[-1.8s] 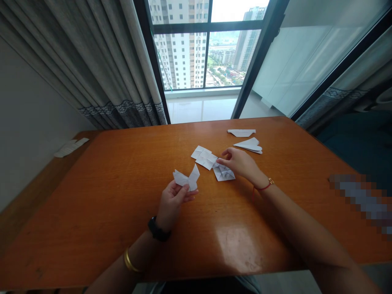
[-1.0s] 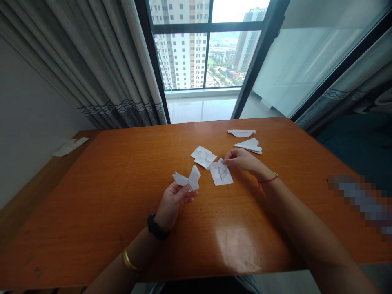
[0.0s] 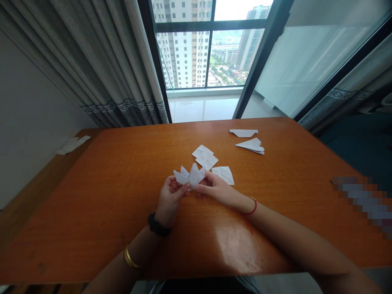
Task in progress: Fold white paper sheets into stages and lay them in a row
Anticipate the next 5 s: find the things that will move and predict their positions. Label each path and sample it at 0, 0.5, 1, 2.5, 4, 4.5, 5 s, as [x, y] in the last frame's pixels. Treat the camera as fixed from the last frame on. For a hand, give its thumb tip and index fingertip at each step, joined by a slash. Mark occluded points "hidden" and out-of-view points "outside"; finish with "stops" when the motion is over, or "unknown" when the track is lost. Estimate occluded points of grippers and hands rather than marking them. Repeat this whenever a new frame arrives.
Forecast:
bunch of white paper butterflies: [184, 178] [190, 188] [192, 190] [195, 183] [195, 179] [195, 180] [256, 166]
white paper butterfly: [197, 177] [194, 188] [194, 190] [196, 183] [195, 179] [195, 180] [256, 166]
left hand: [191, 184]/[184, 179] [194, 196]/[196, 180] [194, 202]/[193, 187] [196, 190]/[199, 192] [195, 187]/[190, 193] [196, 188]/[193, 194] [197, 187]/[198, 189]
right hand: [193, 188]/[195, 185] [198, 189]/[190, 184] [193, 192]/[192, 192] [202, 190]/[197, 179] [195, 183]/[197, 183] [198, 181]/[200, 186] [255, 168]/[262, 170]

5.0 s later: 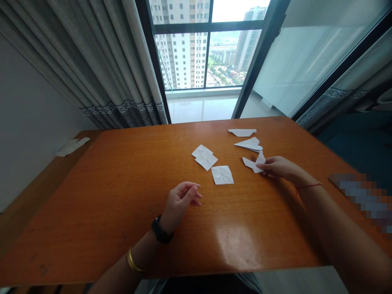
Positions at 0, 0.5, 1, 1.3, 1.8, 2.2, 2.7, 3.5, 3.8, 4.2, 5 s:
folded white paper square: [222, 175] [222, 175] [223, 173] [223, 178] [191, 182] [185, 182] hidden hidden hidden hidden hidden
folded white paper square: [206, 160] [206, 160] [206, 160] [206, 160] [204, 161] [203, 160] [187, 184] [185, 184] [183, 182] [178, 188] hidden
folded white paper square: [201, 151] [201, 151] [201, 151] [201, 151] [201, 151] [201, 151] [201, 151] [203, 166] [205, 166] [189, 179] [191, 181]
left hand: [197, 186]/[198, 188] [197, 187]/[198, 189] [197, 186]/[197, 189] [199, 188]/[198, 190] [192, 183]/[193, 180] [185, 181]/[184, 174] [176, 176]/[189, 175] [183, 179]/[184, 173] [180, 178]/[177, 169] [179, 177]/[186, 173] [191, 184]/[189, 176]
right hand: [254, 167]/[261, 169] [254, 163]/[261, 157] [227, 178]/[225, 159] [225, 190]/[224, 173] [202, 173]/[205, 162] [209, 160]/[210, 157] [198, 178]/[197, 185] [202, 171]/[209, 161] [206, 169]/[210, 164] [202, 172]/[198, 177] [198, 179]/[199, 179]

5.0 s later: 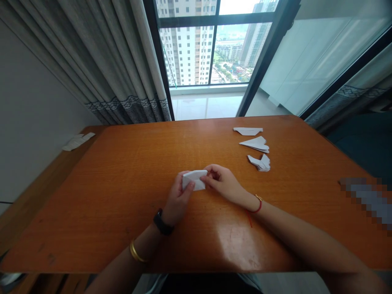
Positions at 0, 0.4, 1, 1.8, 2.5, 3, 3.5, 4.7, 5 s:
folded white paper square: [195, 180] [200, 184] [278, 191] [269, 186] stops
left hand: [194, 182]/[192, 174] [198, 186]/[199, 186] [205, 197]/[204, 187] [186, 213]/[187, 202] [190, 187]/[182, 192] [192, 182]/[180, 187] [188, 185]/[178, 192] stops
right hand: [202, 177]/[203, 177] [209, 182]/[207, 184] [276, 188]/[288, 194] [276, 181]/[278, 178] [220, 178]/[225, 181] [213, 181]/[219, 186] [216, 191]/[224, 203] [221, 185]/[226, 197] [221, 182]/[225, 193]

